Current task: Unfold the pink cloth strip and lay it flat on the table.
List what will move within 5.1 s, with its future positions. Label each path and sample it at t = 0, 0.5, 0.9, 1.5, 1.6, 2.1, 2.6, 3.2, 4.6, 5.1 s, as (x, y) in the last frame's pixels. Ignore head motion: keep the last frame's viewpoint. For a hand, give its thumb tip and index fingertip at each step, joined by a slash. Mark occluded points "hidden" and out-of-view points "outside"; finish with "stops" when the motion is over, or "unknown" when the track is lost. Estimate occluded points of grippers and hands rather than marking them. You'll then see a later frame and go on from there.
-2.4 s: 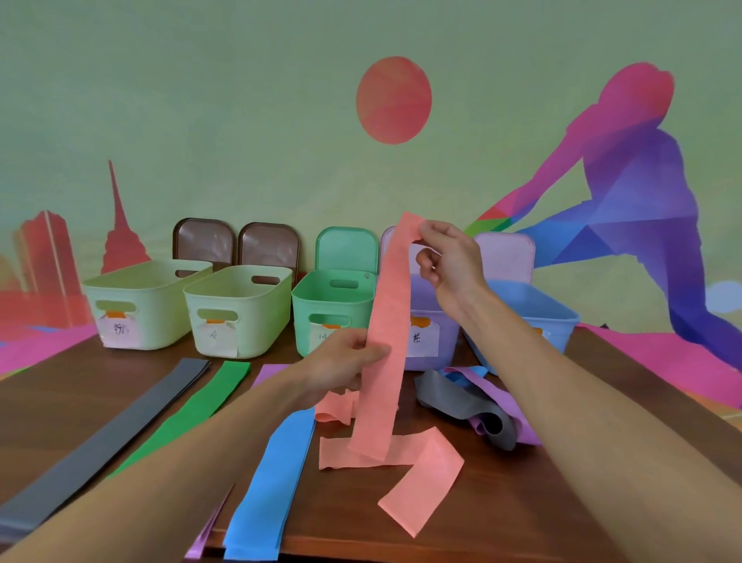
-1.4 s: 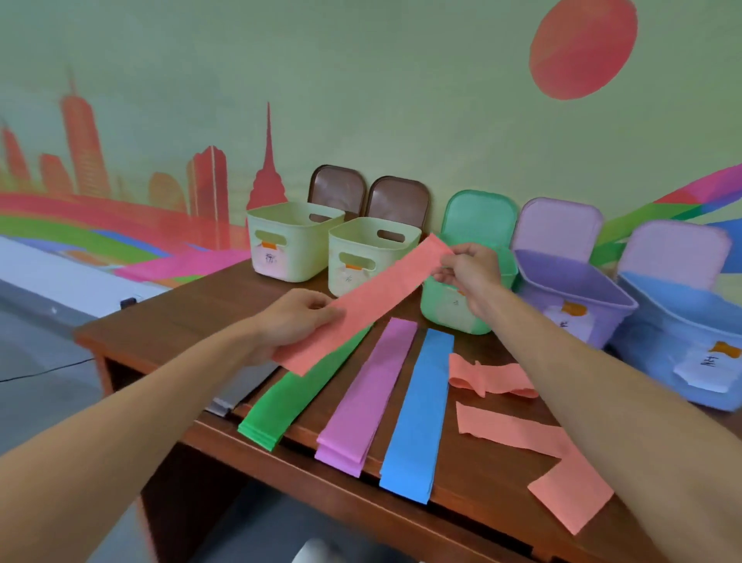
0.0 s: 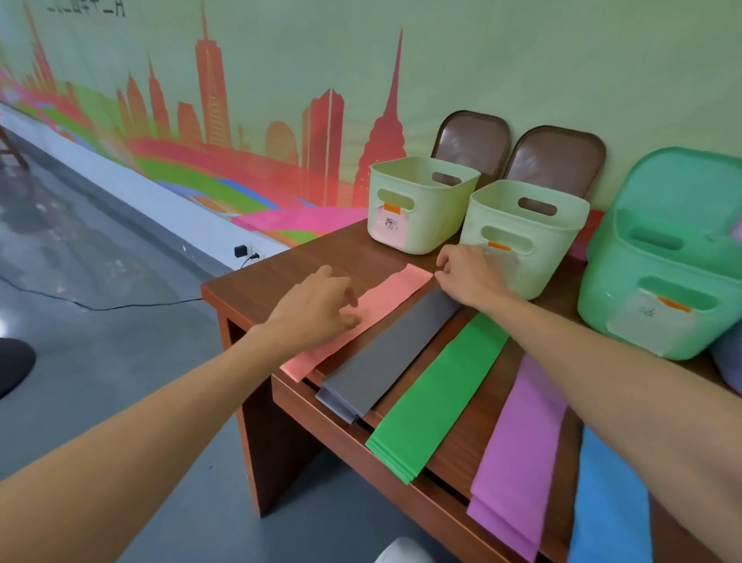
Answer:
pink cloth strip: (365, 313) (343, 313) (343, 313) (343, 313) (343, 313) (343, 313) (343, 313) (343, 313) hidden hidden
pink cloth strip: outside outside outside outside outside outside outside (729, 304) (357, 318) (356, 318)
left hand: (361, 315)/(354, 303) (575, 353)/(582, 354) (701, 432)/(695, 402) outside/(726, 375) outside/(738, 378) outside outside (720, 228)/(741, 298) (335, 318)/(334, 318) (340, 315)/(332, 308)
right hand: (442, 269)/(438, 264) (676, 359)/(673, 361) outside outside outside outside outside outside (428, 262)/(422, 266) (430, 261)/(422, 257)

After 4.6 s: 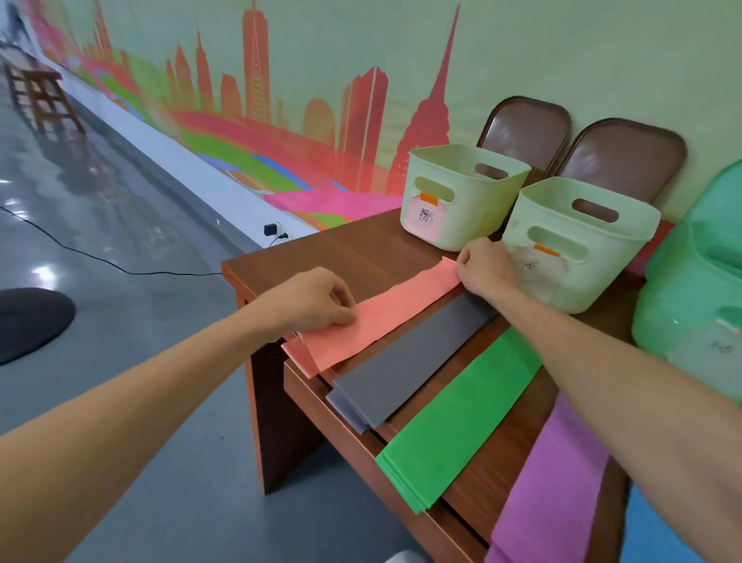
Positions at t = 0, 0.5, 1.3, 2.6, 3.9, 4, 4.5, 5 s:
pink cloth strip: outside outside outside outside outside outside (473, 281) (385, 305)
left hand: (357, 313)/(356, 312) (363, 311)/(354, 302) outside outside outside outside/(703, 402) (426, 286)/(419, 306) (357, 293)/(369, 296)
right hand: (465, 261)/(457, 265) (468, 260)/(458, 255) outside outside outside outside (612, 244)/(611, 235) (468, 259)/(463, 261)

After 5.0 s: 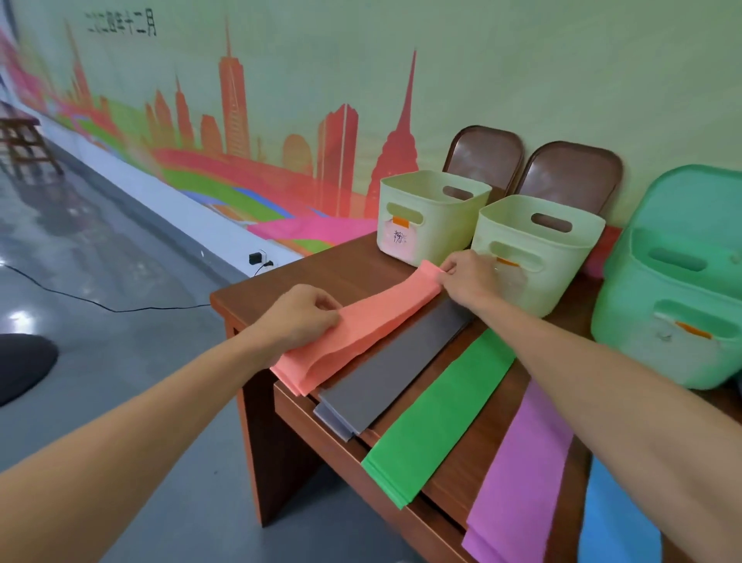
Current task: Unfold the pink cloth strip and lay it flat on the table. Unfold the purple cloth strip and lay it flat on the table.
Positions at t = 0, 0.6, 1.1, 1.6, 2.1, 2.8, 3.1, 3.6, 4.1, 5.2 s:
pink cloth strip: (365, 323) (368, 327) (415, 292) stops
purple cloth strip: hidden hidden hidden outside outside outside outside hidden outside (547, 453)
left hand: (337, 313)/(348, 315) (343, 325)/(344, 321) (430, 338)/(447, 332) (740, 472)/outside outside outside outside outside outside (535, 459)/(521, 442)
right hand: (439, 275)/(435, 276) (440, 280)/(440, 282) (482, 302)/(503, 318) outside outside outside outside unknown

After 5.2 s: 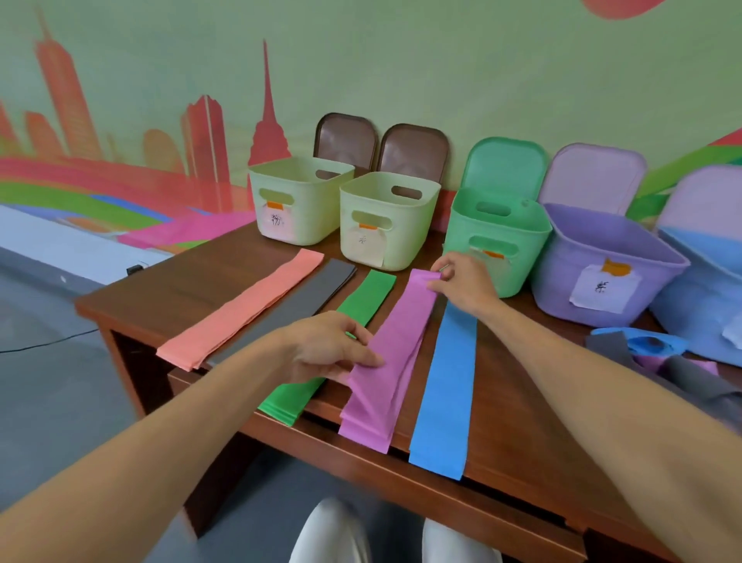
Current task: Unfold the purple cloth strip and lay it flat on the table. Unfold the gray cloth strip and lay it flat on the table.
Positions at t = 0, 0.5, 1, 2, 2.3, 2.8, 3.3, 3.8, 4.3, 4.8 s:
purple cloth strip: (394, 354) (393, 358) (400, 358) (475, 339) stops
gray cloth strip: (684, 377) (684, 377) (684, 377) (684, 377) (663, 417) (672, 413) (689, 418) (697, 363) (727, 266) (732, 245)
left hand: (385, 359)/(377, 352) (390, 366)/(386, 351) (400, 363)/(397, 350) (587, 335)/(597, 339) (599, 333)/(598, 333) (597, 339)/(606, 336) (643, 284)/(640, 269) (650, 273)/(637, 272) (680, 238)/(672, 243) (664, 279)/(663, 272)
right hand: (430, 284)/(433, 272) (420, 294)/(425, 284) (435, 283)/(436, 279) (668, 329)/(664, 329) (661, 331)/(654, 332) (639, 340)/(638, 341) (687, 280)/(675, 288) (694, 228)/(706, 225) outside outside

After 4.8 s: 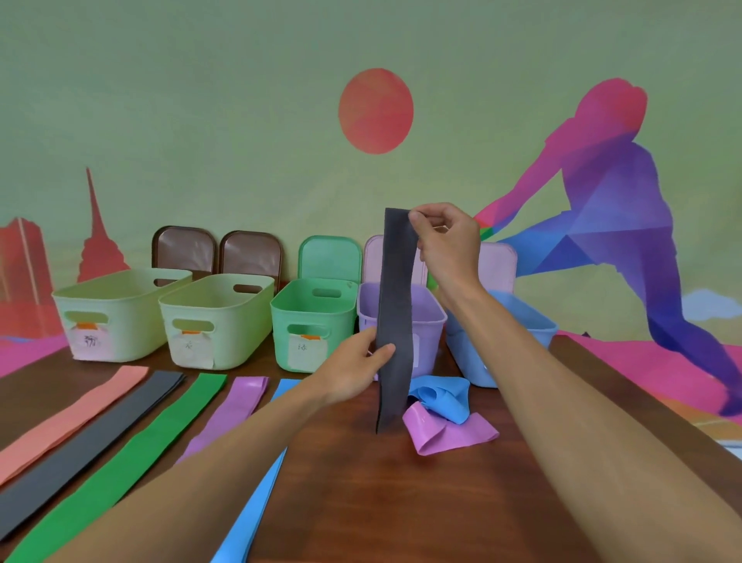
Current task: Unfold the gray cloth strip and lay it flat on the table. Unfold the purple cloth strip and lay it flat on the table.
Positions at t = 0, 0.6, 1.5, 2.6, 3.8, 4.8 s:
gray cloth strip: (394, 316) (295, 363) (105, 437) (115, 443) (109, 426) (109, 426)
purple cloth strip: (446, 431) (446, 431) hidden hidden (446, 429) (436, 403)
left hand: (392, 341)/(399, 335) (281, 367)/(277, 383) (44, 459)/(35, 467) (60, 452)/(63, 436) (414, 395)/(406, 403) (404, 402)/(396, 419)
right hand: (412, 214)/(413, 212) (369, 290)/(370, 287) (172, 357)/(173, 355) (182, 362)/(181, 361) (477, 386)/(476, 390) (466, 368)/(472, 368)

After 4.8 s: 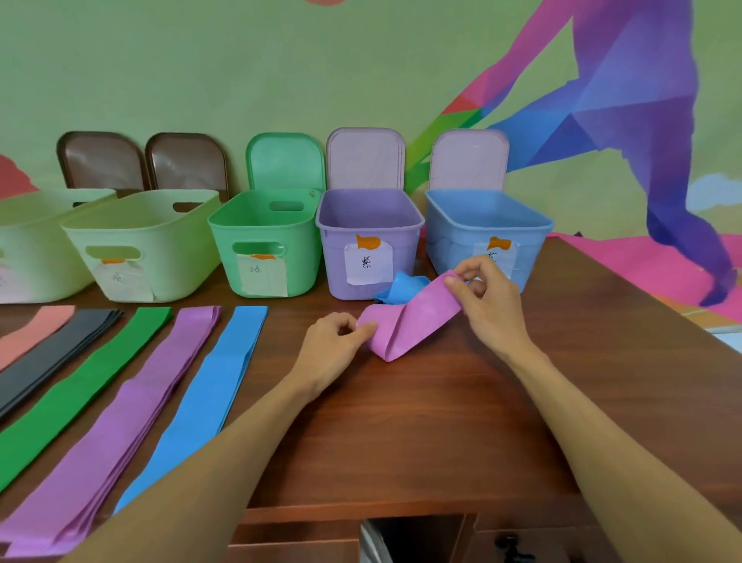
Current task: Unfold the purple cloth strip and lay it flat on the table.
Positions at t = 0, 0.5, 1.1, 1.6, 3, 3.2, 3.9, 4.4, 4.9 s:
purple cloth strip: (412, 319) (396, 273) (398, 287) (370, 270) (116, 403) (121, 407) (129, 412) (117, 413) (134, 380)
left hand: (375, 321)/(367, 341) (375, 297)/(387, 260) (394, 333)/(396, 321) (363, 251)/(367, 260) (82, 439)/(101, 431) (88, 444)/(101, 439) (96, 454)/(84, 442) (105, 439)/(113, 438) (307, 358)/(319, 353)
right hand: (447, 278)/(454, 277) (404, 201)/(409, 195) (417, 186)/(422, 180) (454, 199)/(455, 187) (200, 292)/(199, 293) (208, 298)/(205, 299) (210, 307)/(210, 305) (187, 320)/(190, 323) (350, 287)/(344, 292)

